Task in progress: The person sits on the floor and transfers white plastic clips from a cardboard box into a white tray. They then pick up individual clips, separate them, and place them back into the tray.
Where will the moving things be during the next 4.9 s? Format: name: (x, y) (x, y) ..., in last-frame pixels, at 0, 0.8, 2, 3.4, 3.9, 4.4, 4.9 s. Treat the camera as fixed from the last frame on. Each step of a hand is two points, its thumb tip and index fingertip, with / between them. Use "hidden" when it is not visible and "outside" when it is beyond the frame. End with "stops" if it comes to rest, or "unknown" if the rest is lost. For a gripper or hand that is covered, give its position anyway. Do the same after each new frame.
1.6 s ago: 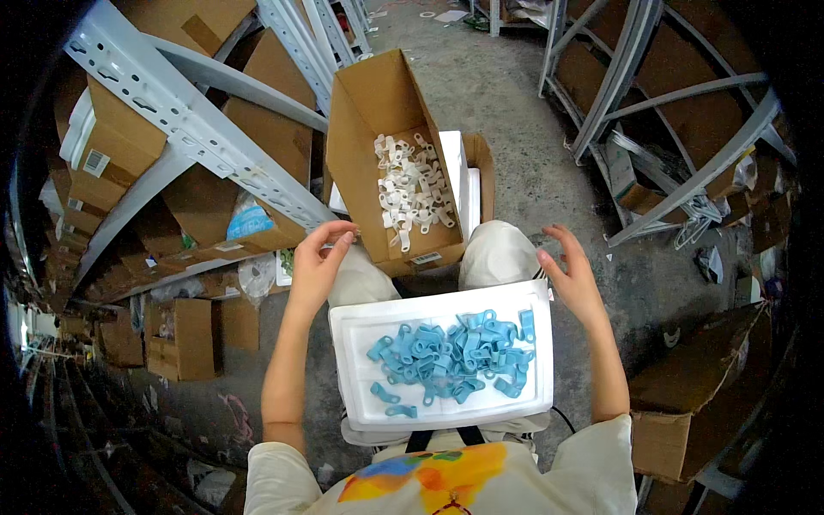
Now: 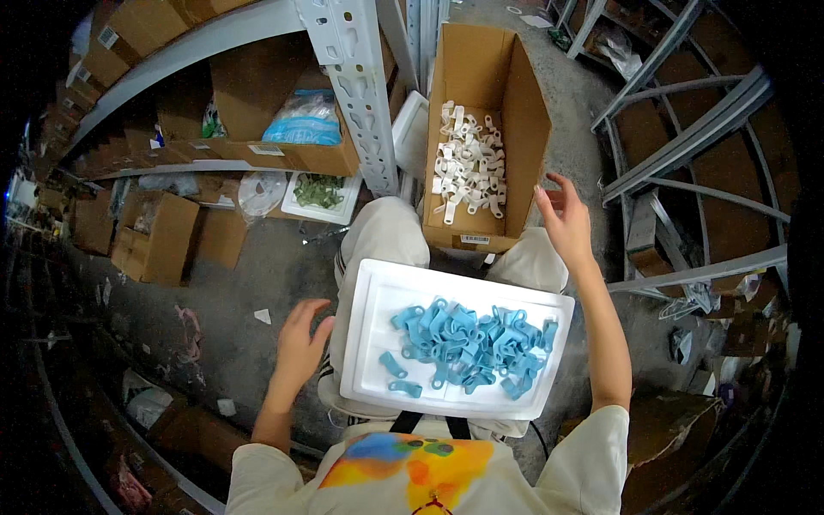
open cardboard box: (483, 142) (485, 139) (623, 155) (633, 168) (633, 165) (608, 132) (591, 101)
white foam tray: (411, 134) (411, 134) (419, 129) (487, 54) (498, 156) (497, 178) (508, 178)
left hand: (329, 319)/(324, 304) (340, 290)/(335, 277) (425, 151)/(396, 143) (466, 55)/(438, 47) (435, 141)/(433, 148) (419, 167)/(404, 173) (499, 145)/(476, 120)
right hand: (537, 191)/(552, 175) (533, 139)/(538, 146) (681, 186)/(679, 186) (684, 203)/(682, 203) (685, 197)/(684, 194) (656, 162)/(655, 170) (633, 129)/(633, 135)

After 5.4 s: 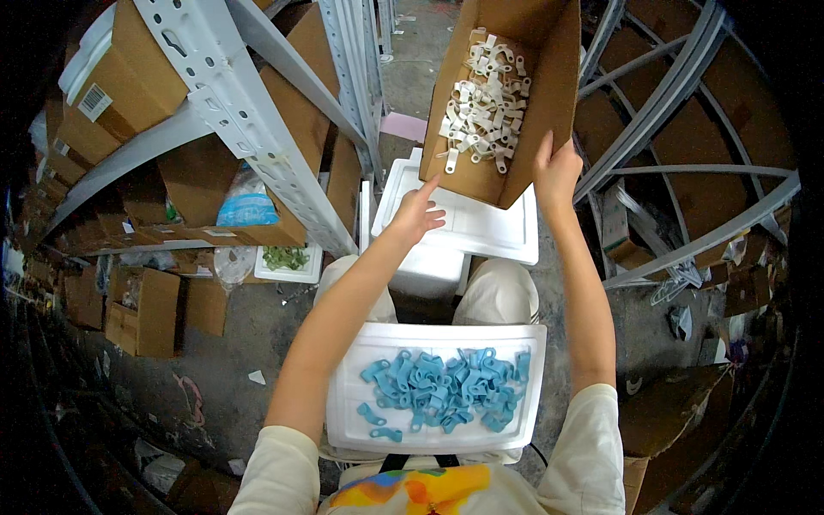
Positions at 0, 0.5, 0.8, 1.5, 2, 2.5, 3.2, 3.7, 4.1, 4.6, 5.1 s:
open cardboard box: (502, 93) (489, 91) (478, 91) (455, 88) (478, 84) (467, 87) (468, 94) (461, 89) (441, 91) (427, 62) (434, 67)
handful of white plastic clips: hidden hidden hidden hidden hidden hidden (473, 153) (464, 135) (434, 177) (429, 200) (421, 204)
left hand: (436, 176)/(421, 187) (440, 159)/(392, 133) (434, 106)/(418, 113) (405, 108)/(395, 121) (414, 118)/(404, 134) (407, 119)/(396, 137) (412, 115)/(400, 131) (407, 103)/(395, 116) (393, 99)/(379, 113) (381, 89)/(374, 104) (388, 100)/(379, 111)
right hand: (546, 133)/(550, 129) (534, 139)/(544, 118) (526, 146)/(540, 117) (494, 173)/(515, 174) (440, 174)/(463, 110) (460, 169)/(453, 134) (469, 168)/(459, 151) (459, 142)/(463, 130) (448, 193)/(437, 172) (446, 208)/(428, 203) (435, 210)/(433, 200)

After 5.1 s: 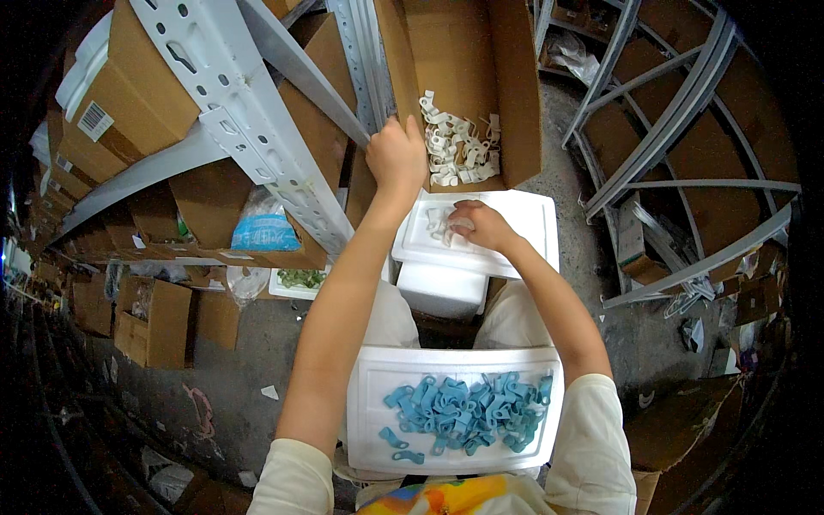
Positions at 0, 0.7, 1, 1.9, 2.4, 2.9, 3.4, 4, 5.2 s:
open cardboard box: (460, 85) (490, 87) (480, 85) (474, 93) (462, 77) (451, 75) (452, 80) (444, 81) (476, 92)
handful of white plastic clips: hidden hidden (456, 139) (472, 141) (460, 162) (484, 215) (477, 224) hidden hidden
left hand: (412, 119)/(402, 130) (429, 132)/(416, 138) (421, 131)/(413, 139) (424, 130)/(414, 142) (417, 107)/(406, 120) (411, 111)/(401, 125) (415, 122)/(407, 138) (408, 134)/(402, 144) (425, 137)/(418, 143)
right hand: (457, 231)/(454, 220) (460, 161)/(444, 105) (460, 166)/(448, 126) (464, 147)/(473, 130) (444, 164)/(456, 155) (480, 224)/(484, 207) (475, 226)/(480, 204) (475, 226)/(475, 208) (466, 194)/(489, 161)

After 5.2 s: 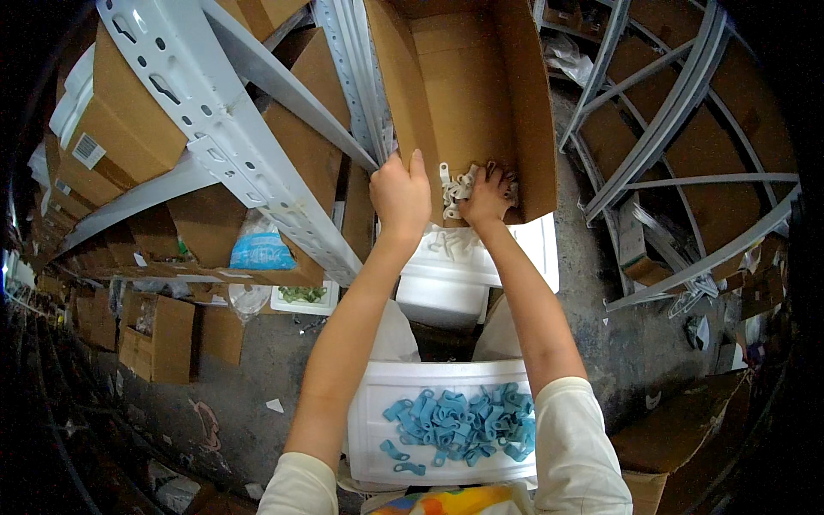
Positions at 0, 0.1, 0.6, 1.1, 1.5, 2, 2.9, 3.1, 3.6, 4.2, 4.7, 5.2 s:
open cardboard box: (466, 103) (467, 104) (465, 111) (463, 111) (449, 100) (428, 93) (439, 94) (442, 96) (480, 112) (478, 117) (477, 112) (456, 104)
handful of white plastic clips: (479, 184) (479, 186) (470, 184) (468, 175) (465, 200) (486, 224) (461, 235) (461, 240) hidden hidden hidden hidden
handful of white plastic clips: hidden hidden hidden hidden hidden hidden hidden hidden hidden (460, 204) (466, 191) (468, 182)
left hand: (416, 152)/(410, 157) (416, 152)/(410, 158) (414, 155)/(406, 172) (415, 154)/(405, 168) (403, 139)/(392, 146) (389, 129)/(381, 130) (396, 126)/(389, 137) (399, 128)/(392, 140) (423, 137)/(413, 149) (421, 146)/(409, 150) (421, 142)/(412, 151) (406, 134)/(397, 143)
right hand: (463, 205)/(484, 170) (463, 205)/(484, 171) (466, 203)/(470, 182) (464, 183)/(469, 171) (462, 213)/(466, 200) (491, 237)/(494, 222) (468, 237)/(468, 220) (473, 238)/(474, 227) (460, 230)/(441, 173) (470, 217)/(452, 189) (467, 199)/(464, 172) (463, 174)/(464, 168)

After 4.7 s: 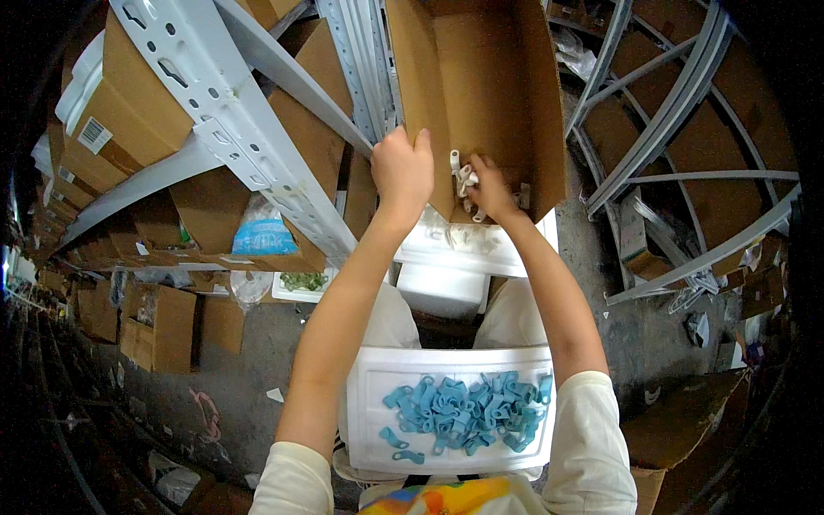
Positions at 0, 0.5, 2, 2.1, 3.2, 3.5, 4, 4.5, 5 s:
open cardboard box: (479, 100) (458, 93) (436, 86) (436, 86) (491, 96) (495, 100) (500, 104) (485, 100) (490, 95)
handful of white plastic clips: (467, 180) (470, 171) (438, 218) (438, 218) hidden hidden hidden hidden hidden
handful of white plastic clips: hidden hidden (465, 163) (465, 163) (470, 178) (476, 179) (478, 184) (477, 189) (468, 178)
left hand: (423, 130)/(414, 138) (408, 121)/(400, 130) (393, 109)/(384, 115) (393, 109)/(384, 115) (426, 119)/(415, 127) (431, 120)/(417, 124) (433, 127)/(421, 139) (424, 133)/(413, 138) (430, 138)/(416, 142)
right hand: (468, 188)/(466, 161) (465, 163)/(466, 157) (442, 234)/(435, 205) (442, 234)/(435, 204) (451, 182)/(449, 157) (452, 170)/(456, 150) (452, 180)/(455, 163) (470, 181)/(484, 166) (450, 188)/(466, 166)

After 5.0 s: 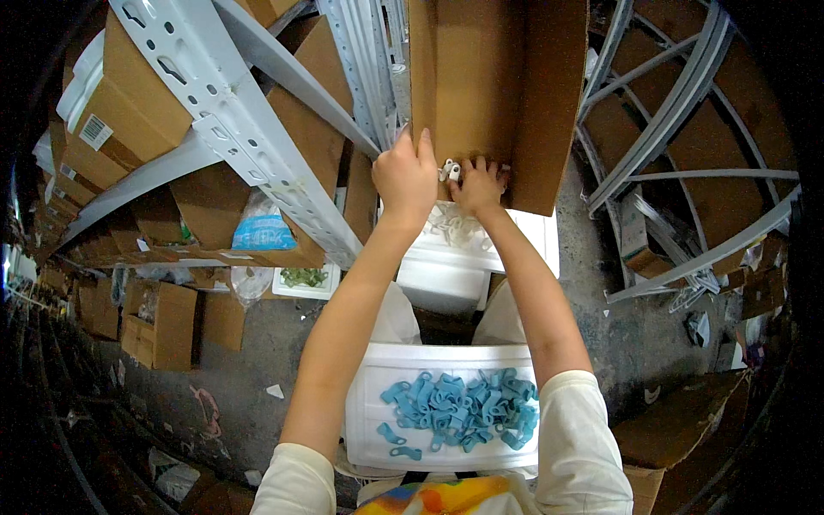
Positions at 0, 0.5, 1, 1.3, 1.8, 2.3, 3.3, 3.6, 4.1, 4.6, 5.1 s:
open cardboard box: (489, 90) (482, 94) (479, 98) (476, 102) (484, 112) (487, 117) (491, 120) (489, 122) (489, 118) (479, 117) (467, 116)
handful of white plastic clips: (469, 174) (476, 172) (489, 171) (487, 172) (475, 173) (469, 174) (469, 185) (461, 191) (456, 210) stops
left hand: (429, 133)/(415, 138) (426, 156)/(421, 156) (428, 169)/(420, 172) (427, 165)/(419, 169) (423, 168)/(415, 172) (426, 168)/(418, 166) (423, 178)/(418, 175) (425, 176)/(417, 178) (424, 168)/(416, 169) (420, 163)/(407, 167) (413, 145)/(404, 141)
right hand: (450, 184)/(467, 162) (451, 183)/(460, 164) (448, 168)/(455, 154) (448, 178)/(452, 168) (454, 167)/(464, 164) (460, 169)/(470, 165) (465, 168)/(481, 164) (457, 176)/(469, 172) (449, 187)/(464, 179) (454, 206)/(472, 191) (475, 233)/(481, 210)

